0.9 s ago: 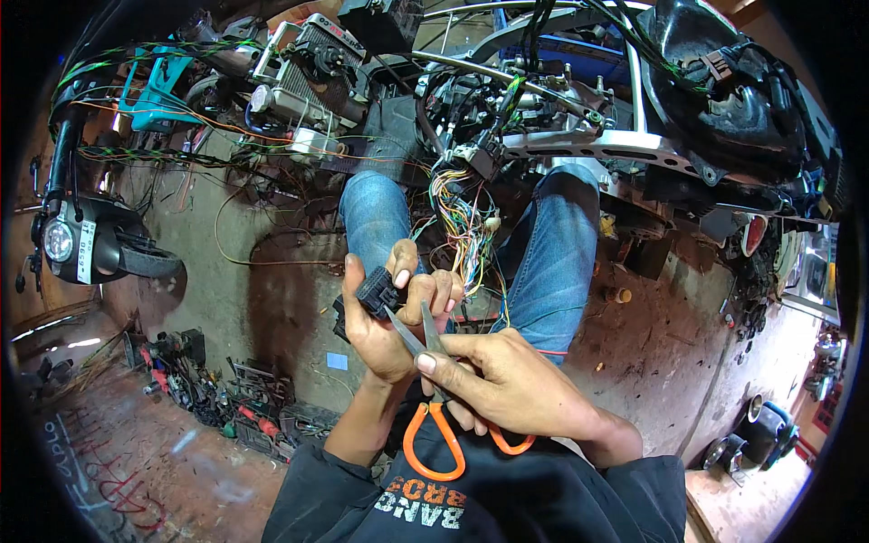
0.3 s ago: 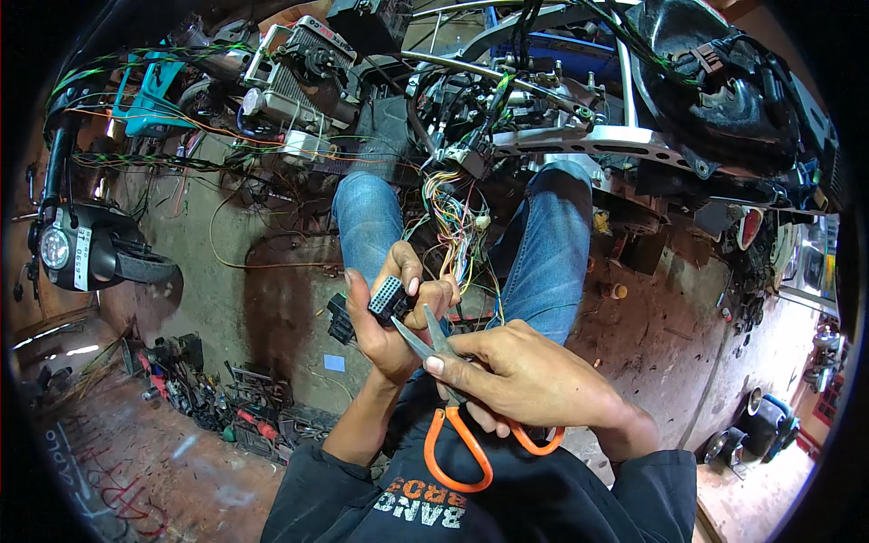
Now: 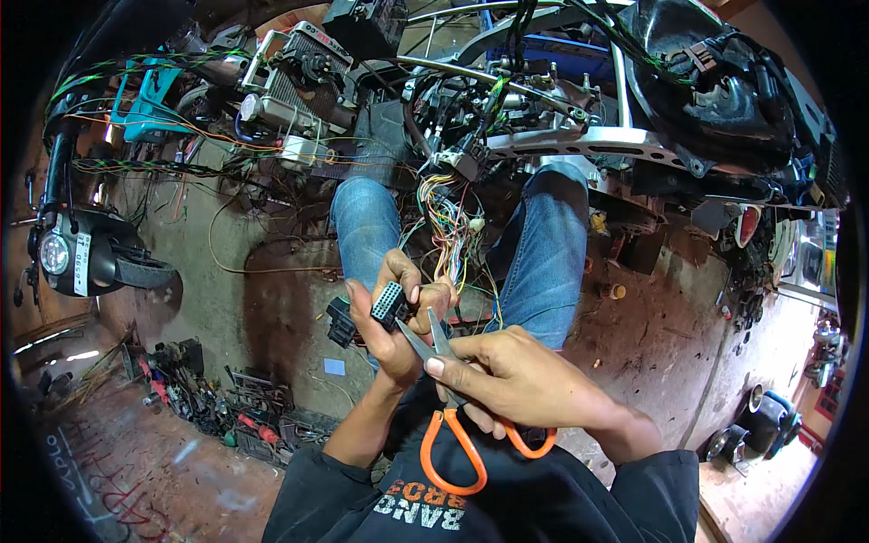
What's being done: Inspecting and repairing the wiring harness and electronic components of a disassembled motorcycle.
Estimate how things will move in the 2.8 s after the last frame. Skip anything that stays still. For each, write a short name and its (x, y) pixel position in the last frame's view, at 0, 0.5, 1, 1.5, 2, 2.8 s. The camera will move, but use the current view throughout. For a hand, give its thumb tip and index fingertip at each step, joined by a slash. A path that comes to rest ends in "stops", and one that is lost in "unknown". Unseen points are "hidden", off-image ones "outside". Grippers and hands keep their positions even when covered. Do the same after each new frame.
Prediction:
orange-handled scissors: (447, 387) (445, 392) (446, 383) (441, 383) (446, 374) (443, 370)
black multi-pin connector: (390, 305) (391, 300) (396, 301) (400, 303) (411, 289) (412, 302)
left hand: (340, 283)/(406, 292) (338, 271)/(406, 284) (345, 277)/(414, 299) (345, 285)/(419, 297) (369, 303)/(440, 264) (408, 335)/(430, 276)
right hand: (433, 364)/(460, 402) (431, 371)/(448, 399) (434, 366)/(451, 380) (430, 371)/(439, 389) (436, 360)/(448, 382) (435, 361)/(449, 379)

